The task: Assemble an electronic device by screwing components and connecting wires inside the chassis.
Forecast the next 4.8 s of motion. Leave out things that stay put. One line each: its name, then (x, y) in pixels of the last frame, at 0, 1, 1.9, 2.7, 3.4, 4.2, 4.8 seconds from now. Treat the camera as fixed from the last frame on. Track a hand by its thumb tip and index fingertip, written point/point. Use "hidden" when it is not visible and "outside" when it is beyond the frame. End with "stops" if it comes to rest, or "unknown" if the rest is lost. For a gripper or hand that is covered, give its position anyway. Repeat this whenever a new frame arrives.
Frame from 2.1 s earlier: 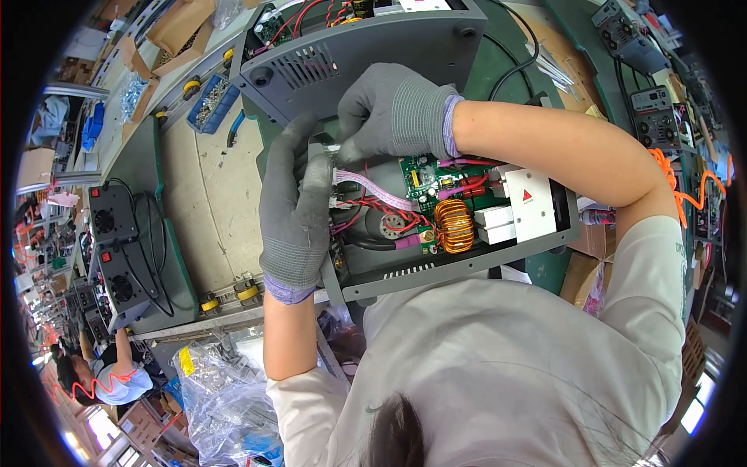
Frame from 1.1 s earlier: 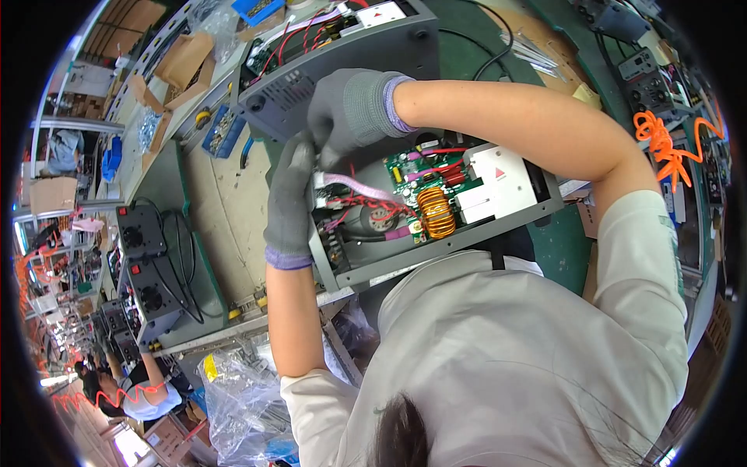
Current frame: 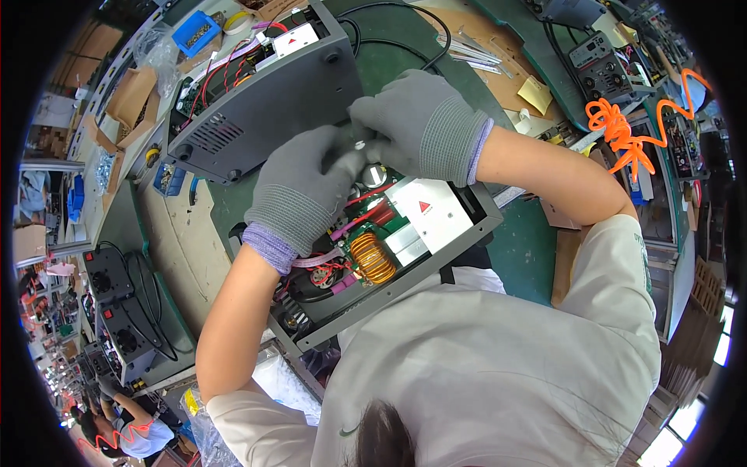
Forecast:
open gray chassis with circuit board: (376, 243) (380, 245) (392, 250) (395, 255) (369, 236) stops
blue wire with terminal: (337, 146) (337, 146) (337, 146) (337, 146) (360, 110) (387, 70) (372, 143)
left hand: (348, 152)/(340, 152) (300, 184)/(297, 165) (316, 218)/(299, 187) (318, 230)/(312, 209) (312, 232)/(302, 223) (323, 155)/(312, 135) (335, 160)/(335, 183)
right hand: (369, 152)/(369, 135) (408, 157)/(404, 146) (424, 169)/(419, 156) (414, 167)/(409, 156) (368, 139)/(373, 128) (382, 91)/(393, 87) (375, 95)/(384, 88)

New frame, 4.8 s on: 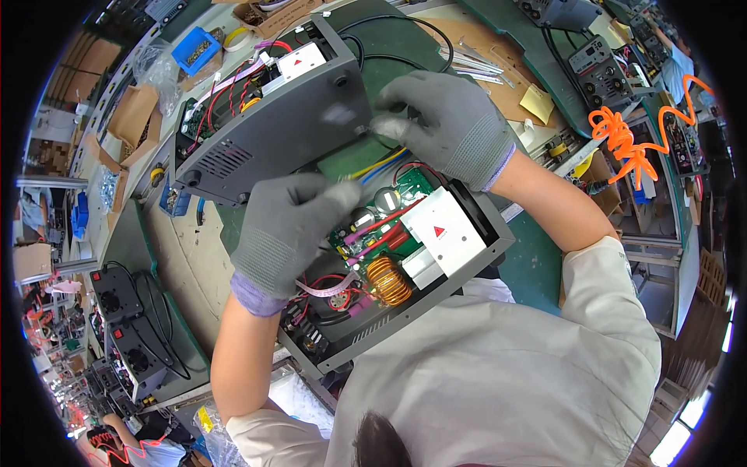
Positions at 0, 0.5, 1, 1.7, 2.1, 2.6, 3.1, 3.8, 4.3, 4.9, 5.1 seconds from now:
blue wire with terminal: (383, 168) (392, 163) (429, 169) (436, 164) (439, 162) (443, 162) (444, 162) (385, 188) (350, 205) hidden hidden
brown wire with terminal: hidden hidden (372, 146) (409, 152) (413, 144) (415, 147) (422, 141) hidden hidden hidden hidden
left hand: (348, 188)/(348, 209) (346, 158)/(357, 189) (340, 143)/(337, 137) (397, 161)/(391, 151) (394, 158)/(391, 150) (397, 156)/(394, 149) (409, 147)/(403, 146) (405, 149)/(419, 143) (324, 83)/(342, 85) (404, 167)/(424, 153) (430, 196)/(424, 170)
right hand: (385, 120)/(393, 112) (403, 176)/(400, 162) (454, 183)/(455, 165) (457, 171)/(453, 151) (464, 165)/(462, 147) (464, 165)/(463, 148) (462, 166)/(457, 152) (403, 237)/(398, 198) (383, 205)/(378, 192) (436, 176)/(424, 159) (453, 178)/(439, 161)

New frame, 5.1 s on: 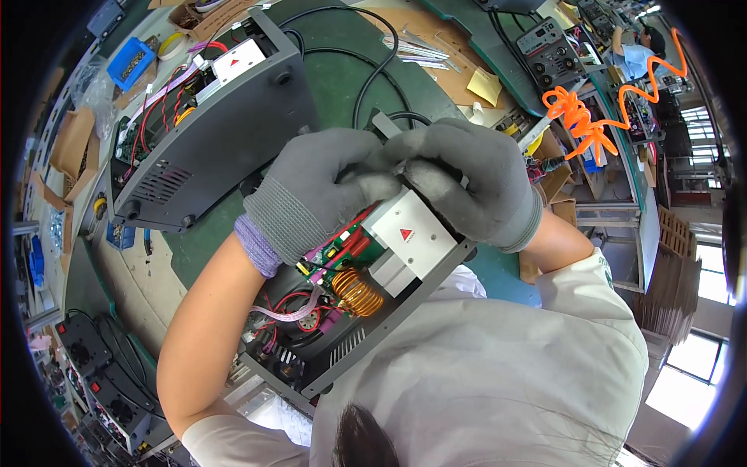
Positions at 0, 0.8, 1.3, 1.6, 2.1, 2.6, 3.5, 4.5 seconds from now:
red wire with purple terminal sleeve: (339, 234) (339, 234) (339, 234) (339, 234) (339, 234) (315, 253) (370, 166) (361, 142)
red wire with purple terminal sleeve: (337, 258) (337, 258) (337, 258) (337, 258) (337, 258) (327, 265) (402, 181) (409, 178)
left hand: (390, 196)/(380, 168) (360, 170)/(344, 168) (366, 161)/(348, 164) (371, 156)/(350, 153) (353, 165)/(340, 153) (319, 304)/(296, 234) (375, 192)/(370, 174) (348, 154)/(346, 146)
right hand: (417, 176)/(400, 159) (412, 166)/(413, 119) (400, 171)/(399, 126) (403, 171)/(398, 130) (410, 168)/(395, 136) (354, 243)/(339, 233) (404, 176)/(414, 152) (421, 172)/(426, 160)

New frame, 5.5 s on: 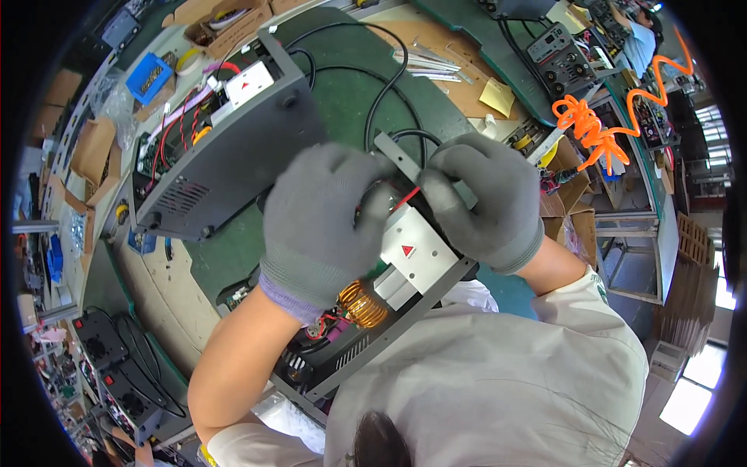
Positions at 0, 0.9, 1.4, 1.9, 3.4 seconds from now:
open gray chassis with circuit board: (228, 146) (228, 146) (228, 146) (234, 138) (234, 176)
red wire with purple terminal sleeve: (409, 196) (374, 171) (376, 172) (363, 194) (363, 194)
left hand: (379, 189)/(376, 170) (359, 198)/(350, 193) (360, 194)/(354, 182) (257, 141)/(236, 124) (125, 245)/(125, 225)
right hand: (427, 183)/(435, 171) (415, 200)/(411, 158) (416, 199)/(412, 168) (414, 169)/(408, 149) (299, 135)/(281, 60)

